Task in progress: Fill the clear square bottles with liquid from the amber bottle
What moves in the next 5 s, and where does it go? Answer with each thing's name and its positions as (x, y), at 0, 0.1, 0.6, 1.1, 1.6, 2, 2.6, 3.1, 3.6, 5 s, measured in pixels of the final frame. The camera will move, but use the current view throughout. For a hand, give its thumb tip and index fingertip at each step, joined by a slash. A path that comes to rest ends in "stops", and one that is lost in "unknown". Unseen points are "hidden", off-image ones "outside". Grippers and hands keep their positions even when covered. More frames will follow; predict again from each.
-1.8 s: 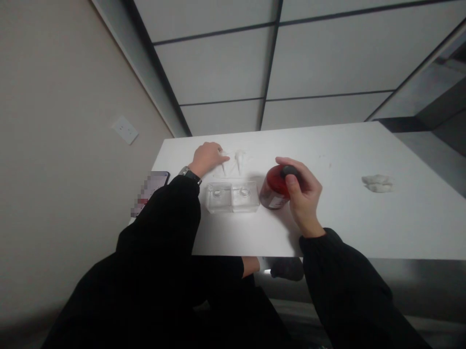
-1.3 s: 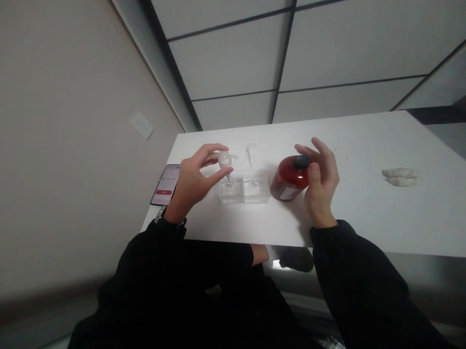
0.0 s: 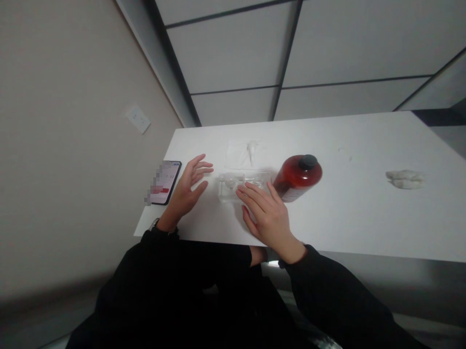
white pump dispenser top: (251, 148) (251, 148) (251, 148) (251, 148) (251, 148) (251, 148) (247, 146) (257, 125) (256, 165) (262, 181)
left hand: (214, 182)/(208, 156) (226, 194)/(219, 157) (233, 198)/(230, 165) (231, 188)/(229, 157) (237, 188)/(234, 167) (235, 188)/(235, 163) (252, 143)/(249, 137) (260, 134)/(260, 121) (259, 174)/(262, 158) (257, 195)/(264, 151)
right hand: (246, 206)/(234, 194) (246, 206)/(234, 194) (246, 205)/(236, 194) (247, 207)/(235, 195) (246, 206)/(234, 193) (246, 207)/(232, 193) (265, 219)/(250, 215) (267, 203)/(251, 194) (269, 205)/(253, 197) (270, 206)/(253, 201)

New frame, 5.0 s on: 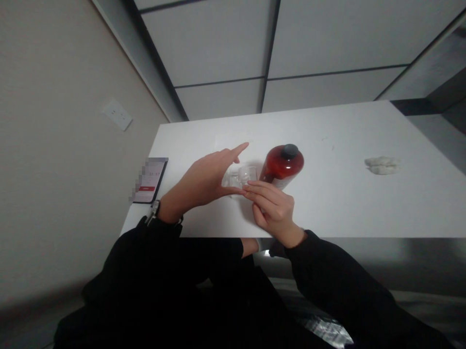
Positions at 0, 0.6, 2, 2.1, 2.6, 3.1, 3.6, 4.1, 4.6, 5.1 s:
white pump dispenser top: (245, 174) (244, 177) (245, 173) (245, 175) (247, 175) (245, 174) (244, 173) (244, 175) (237, 180) (240, 177)
clear square bottle: (232, 181) (232, 181) (232, 181) (232, 181) (232, 181) (232, 181) (232, 181) (232, 181) (214, 187) (214, 185)
left hand: (242, 189)/(246, 144) (232, 196)/(241, 154) (244, 175)/(246, 145) (241, 177)/(255, 150) (246, 187)/(258, 159) (247, 183)/(256, 155) (248, 180)/(244, 167) (236, 188)/(243, 168) (230, 197)/(220, 168) (227, 192)/(219, 174)
right hand: (255, 198)/(238, 195) (256, 198)/(238, 196) (254, 197)/(237, 196) (254, 197)/(237, 196) (255, 197)/(238, 198) (255, 196)/(238, 196) (253, 196)/(237, 197) (253, 199)/(236, 195) (232, 188)/(240, 161) (233, 181)/(233, 173)

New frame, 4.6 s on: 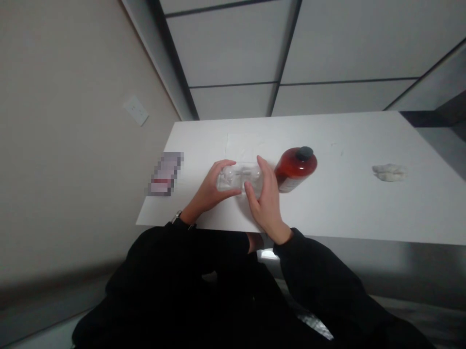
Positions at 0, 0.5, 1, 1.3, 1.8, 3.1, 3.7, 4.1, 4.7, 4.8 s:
white pump dispenser top: (228, 177) (228, 177) (228, 177) (224, 175) (226, 173) (227, 172) (223, 158) (221, 149) (234, 139) (234, 139)
clear square bottle: (229, 181) (229, 179) (228, 180) (226, 181) (228, 180) (228, 181) (241, 176) stops
left hand: (243, 191)/(235, 165) (241, 187)/(234, 170) (240, 190)/(231, 165) (236, 184)/(231, 168) (235, 183)/(233, 172) (238, 184)/(226, 170) (229, 166)/(220, 143) (225, 157)/(218, 141) (242, 137)/(235, 134) (242, 139)/(235, 134)
right hand: (247, 183)/(257, 158) (248, 177)/(248, 169) (270, 204)/(275, 191) (324, 124)/(317, 144) (300, 131)/(300, 147) (294, 138)/(297, 151) (293, 137)/(295, 149) stops

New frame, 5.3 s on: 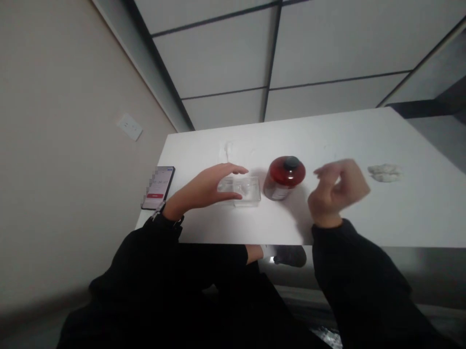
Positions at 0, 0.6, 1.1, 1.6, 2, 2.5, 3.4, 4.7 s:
white pump dispenser top: (246, 187) (248, 185) (247, 185) (247, 183) (248, 183) (247, 182) (244, 171) (245, 175)
left hand: (242, 196)/(249, 175) (245, 202)/(251, 171) (245, 202)/(248, 177) (245, 202)/(246, 162) (247, 202)/(245, 160) (247, 201)/(243, 155) (249, 177)/(254, 166) (247, 180)/(258, 167)
right hand: (328, 164)/(308, 177) (257, 210)/(240, 200) (257, 209)/(241, 201) (259, 209)/(242, 200) stops

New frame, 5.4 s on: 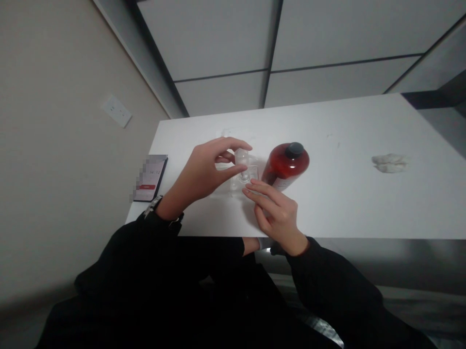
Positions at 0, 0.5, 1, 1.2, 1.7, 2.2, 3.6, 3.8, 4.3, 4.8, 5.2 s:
white pump dispenser top: (242, 158) (238, 130) (236, 141) stops
amber bottle: (286, 166) (286, 166) (286, 166) (286, 166) (286, 166) (277, 172) (278, 171) (278, 172) (278, 173) stops
black bottle cap: (294, 150) (294, 150) (294, 150) (294, 150) (294, 150) (290, 156) (291, 154) (290, 154) (291, 154) (303, 135) (280, 147)
left hand: (245, 169)/(251, 153) (244, 129)/(239, 123) (249, 134)/(243, 126) (250, 145)/(247, 138) (234, 199)/(232, 159) stops
right hand: (259, 201)/(240, 193) (259, 202)/(241, 194) (259, 202)/(241, 193) (258, 203)/(240, 191) (296, 177)/(288, 162) (281, 156)/(279, 156) (274, 165)/(277, 149) (272, 166)/(273, 150) (288, 157)/(274, 156) (292, 142)/(298, 126) (272, 149)/(272, 145)

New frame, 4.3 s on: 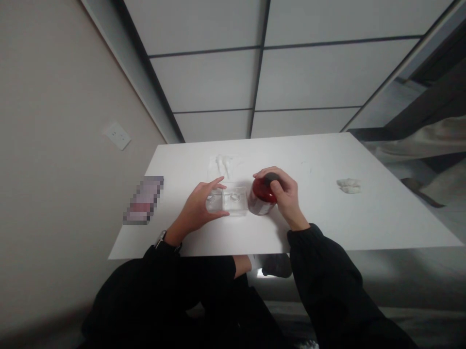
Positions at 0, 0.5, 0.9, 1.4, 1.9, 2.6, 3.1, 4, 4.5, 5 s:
clear square bottle: (216, 202) (216, 202) (216, 202) (210, 203) (199, 202) (173, 191) (178, 199) stops
amber bottle: (264, 194) (266, 196) (266, 196) (268, 195) (242, 245) (230, 214) (231, 217) stops
black bottle cap: (272, 178) (282, 163) (265, 171) stops
left hand: (227, 213)/(224, 179) (227, 213)/(224, 178) (228, 214)/(225, 178) (218, 217)/(209, 184) (209, 214)/(199, 190) (192, 208)/(177, 165) (193, 224)/(180, 173) (197, 228)/(193, 183) (197, 226)/(196, 190) (198, 227)/(198, 191)
right hand: (269, 181)/(259, 179) (274, 168)/(278, 156) (259, 172)/(260, 169) (268, 209)/(265, 173) (242, 290)/(224, 227) (227, 242)/(215, 199) (228, 243)/(220, 202) stops

